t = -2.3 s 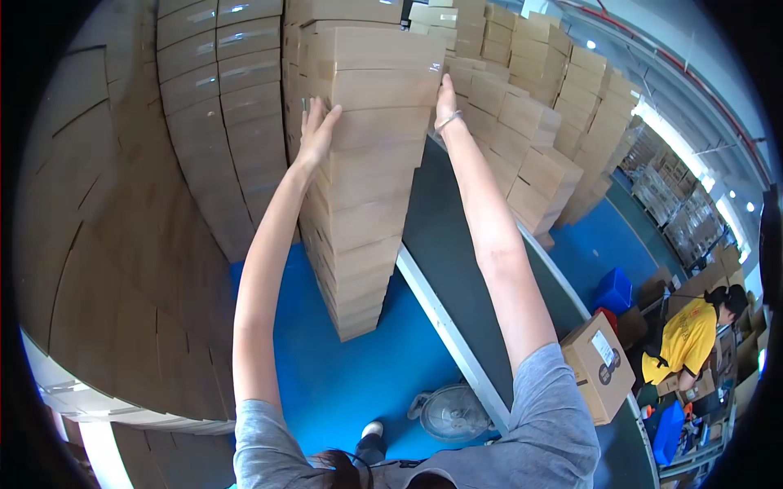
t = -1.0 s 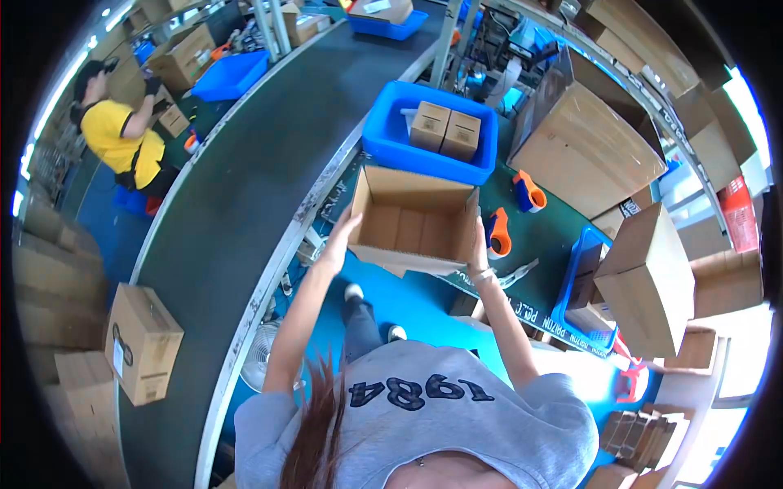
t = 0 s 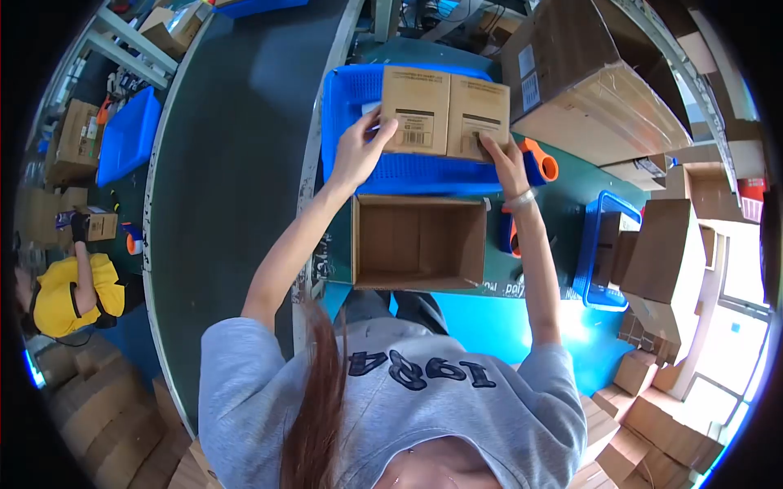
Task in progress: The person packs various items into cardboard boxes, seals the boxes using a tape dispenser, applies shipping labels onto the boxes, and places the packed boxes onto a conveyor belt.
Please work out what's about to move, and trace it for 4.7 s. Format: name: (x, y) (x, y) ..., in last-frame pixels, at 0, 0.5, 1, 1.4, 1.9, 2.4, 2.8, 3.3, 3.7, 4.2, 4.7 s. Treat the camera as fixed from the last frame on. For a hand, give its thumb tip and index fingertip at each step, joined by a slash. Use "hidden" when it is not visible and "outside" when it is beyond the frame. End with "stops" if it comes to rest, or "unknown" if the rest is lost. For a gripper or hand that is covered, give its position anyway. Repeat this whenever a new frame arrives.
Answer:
small plain cardboard shipping box: (418, 242) (421, 249) (400, 238) (405, 241) (409, 256) (416, 256) (415, 258) (410, 260) (416, 262) (434, 273) (429, 325)
pair of small brown product boxes: (445, 115) (418, 255) (418, 255) hidden hidden hidden hidden hidden hidden hidden hidden
orange and blue tape dispenser: (510, 232) (510, 232) (510, 232) (510, 232) (478, 238) (424, 259) (415, 257) (495, 280) (492, 251) (504, 264) (504, 264)
white shipping label: (371, 114) (371, 114) (371, 114) (371, 114) (371, 114) (371, 114) (371, 114) (371, 114) (371, 114) (390, 128) (382, 210)
left hand: (396, 126)/(388, 113) (411, 281)/(381, 251) (406, 257)/(387, 223) (409, 225)/(395, 206) (417, 230)/(408, 216) (388, 248)/(397, 246) (355, 244)/(351, 241) (377, 273)/(376, 230) (408, 304)/(411, 262) (435, 308)/(437, 271) (379, 211)/(371, 190)
right hand: (486, 136)/(483, 137) (454, 262)/(483, 237) (398, 240)/(415, 215) (466, 237)/(482, 221) (493, 243)/(486, 251) (437, 256)/(449, 263) (415, 255)/(438, 252) (488, 269)/(502, 273) (484, 257)/(495, 263) (403, 117)/(397, 102) (383, 238)/(382, 225)

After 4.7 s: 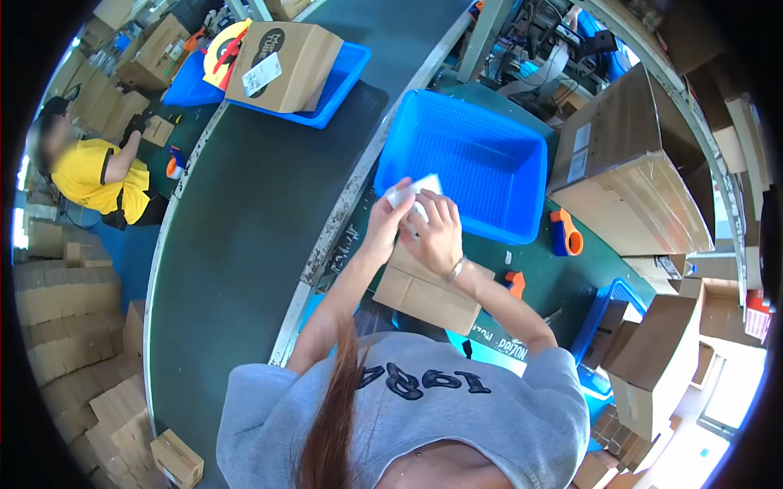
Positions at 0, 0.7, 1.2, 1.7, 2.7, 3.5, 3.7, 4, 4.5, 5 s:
small plain cardboard shipping box: (431, 287) (431, 287) (431, 287) (404, 285) (194, 366) stops
white shipping label: (414, 196) (401, 271) (426, 275) (417, 276) (170, 362) stops
white label backing paper: hidden hidden (381, 308) (400, 304) (413, 269) hidden hidden hidden hidden hidden
blue plastic basket: (316, 88) (316, 88) (316, 88) (316, 88) (316, 88) (281, 217) (317, 246) (309, 256) (432, 177) (473, 177)
MarTube printed cardboard box: (284, 67) (284, 67) (284, 67) (284, 67) (284, 67) (241, 218) (268, 249) (262, 263) (344, 155) (479, 153)
yellow, black and red toy book: (225, 54) (225, 54) (225, 54) (225, 54) (225, 54) (167, 232) (190, 260) (188, 281) (207, 142) (429, 123)
left hand: (410, 200)/(410, 185) (412, 246)/(419, 251) (369, 317)/(369, 327) (376, 295)/(377, 266) (265, 255)/(257, 247) (310, 269)/(305, 265) (349, 314)/(344, 307) (300, 329)/(287, 311) (320, 283)/(300, 234) (416, 189)/(422, 189)
right hand: (406, 223)/(409, 210) (427, 265)/(424, 259) (456, 260)/(459, 259) (445, 249)/(461, 238) (437, 234)/(429, 247) (641, 143)/(631, 140) (378, 269)/(382, 271) (351, 270)/(347, 266) (469, 214)/(482, 190) (549, 154)/(550, 150)

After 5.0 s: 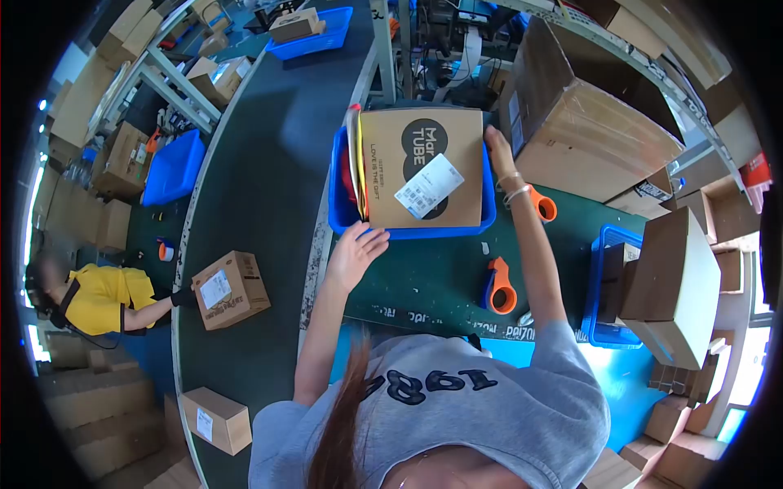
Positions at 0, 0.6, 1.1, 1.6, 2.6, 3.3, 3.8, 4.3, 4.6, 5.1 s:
blue plastic basket: (412, 196) (407, 177) stops
MarTube printed cardboard box: (421, 167) (422, 162) (464, 258) (385, 269) (357, 296) (370, 280) (380, 278) (369, 278) (360, 284) (360, 291)
yellow, black and red toy book: (355, 161) (411, 177) stops
silver utility knife: (526, 318) hidden hidden hidden (351, 272) (374, 239) (383, 199) (447, 277) (454, 291) (411, 270)
left hand: (361, 228)/(371, 224) (367, 210)/(375, 214) (355, 278)/(360, 264) (398, 322)/(408, 310) (399, 320)/(389, 291) (398, 310)/(387, 284) (405, 314)/(390, 288) (392, 264)/(383, 266) (385, 276)/(378, 278) (382, 289)/(371, 295)
right hand: (483, 141)/(486, 136) (485, 97)/(474, 98) (547, 285)/(548, 234) (529, 253)/(542, 248) (376, 271)/(386, 269) (390, 268)/(392, 232) (404, 230)/(411, 213) (458, 283)/(473, 287) (462, 294)/(479, 304) (434, 274)/(429, 271)

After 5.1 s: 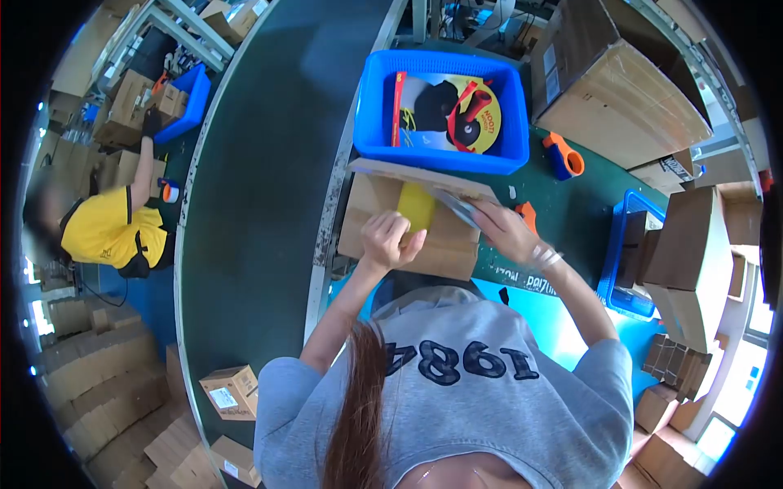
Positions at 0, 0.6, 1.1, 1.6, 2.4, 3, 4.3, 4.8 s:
MarTube printed cardboard box: (412, 222) (418, 215) (423, 220) (413, 217) (410, 239) (408, 231) (430, 205) (425, 207)
yellow, black and red toy book: (445, 114) (445, 114) (445, 114) (438, 109) (402, 220) (388, 171) (431, 187) hidden
silver utility knife: (458, 207) (432, 197) (523, 229) (579, 252) stops
left hand: (419, 227)/(406, 234) (414, 245)/(400, 245) (413, 258)/(400, 230) (397, 253)/(359, 213) (375, 248)/(349, 235) (380, 259)/(353, 229) (410, 268)/(396, 213) (423, 259)/(428, 194)
right hand: (479, 216)/(470, 212) (445, 209)/(455, 207) (557, 202)/(564, 201) (473, 102)/(482, 104) (490, 195)/(476, 192) (434, 191)/(432, 187) (443, 184)/(441, 169) (516, 229)/(524, 235)

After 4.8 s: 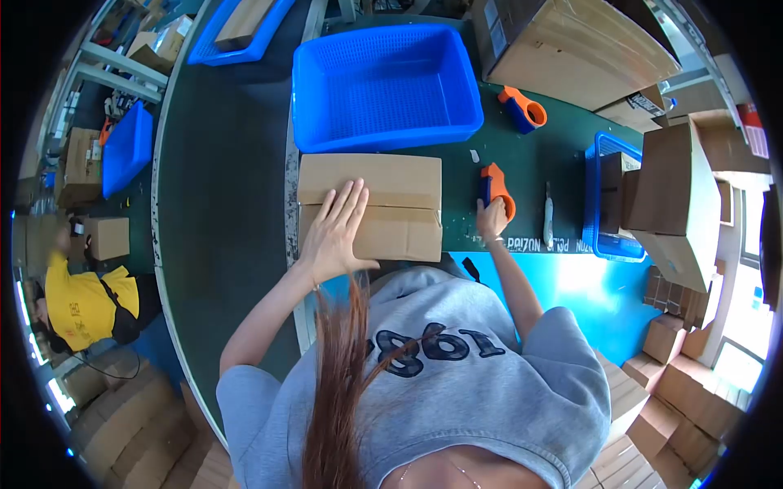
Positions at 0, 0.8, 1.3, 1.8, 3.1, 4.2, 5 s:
orange and blue tape dispenser: (495, 193) (375, 212) (377, 201) (437, 213) (485, 181) (485, 181) hidden
MarTube printed cardboard box: (371, 207) (370, 216) (376, 206) (369, 197) (216, 267) hidden hidden
medium open cardboard box: (677, 202) (677, 202) (677, 202) (677, 202) (677, 202) (714, 280) (694, 209)
left hand: (380, 258)/(370, 193) (325, 212)/(332, 208) (341, 213)/(329, 187) (332, 216)/(317, 174) (271, 202)/(236, 205) (730, 244)/(728, 232) (704, 143)/(686, 138)
right hand: (479, 200)/(490, 205) (383, 212)/(404, 215) (375, 195)/(415, 190) (445, 217)/(467, 217) (578, 161)/(574, 157) (706, 353)/(710, 328) (685, 244)/(677, 242)

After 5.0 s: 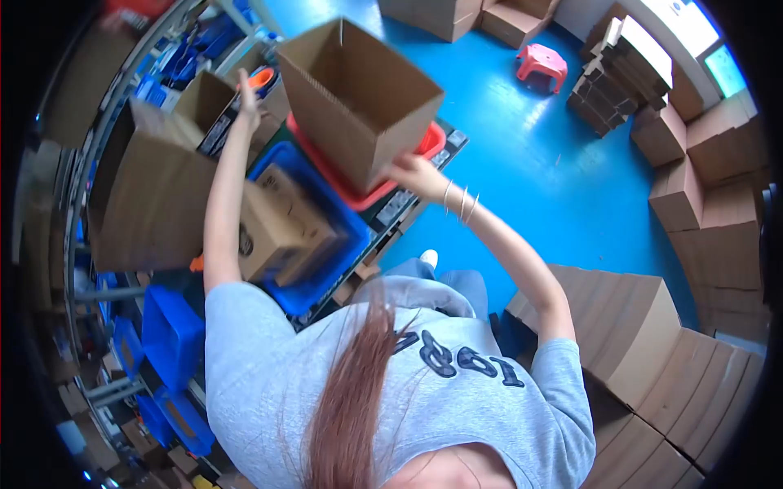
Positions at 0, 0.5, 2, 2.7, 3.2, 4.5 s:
medium open cardboard box: (357, 104) (386, 156) stops
large open cardboard box: hidden hidden outside outside (544, 62) (533, 415)
left hand: (238, 71)/(262, 82) (490, 76)/(502, 63) (460, 13)/(459, 18) outside (624, 86)/(628, 99) (560, 381)/(568, 391)
right hand: (382, 172)/(390, 175) (464, 98)/(460, 97) outside outside (573, 53)/(568, 53) (517, 325)/(508, 324)

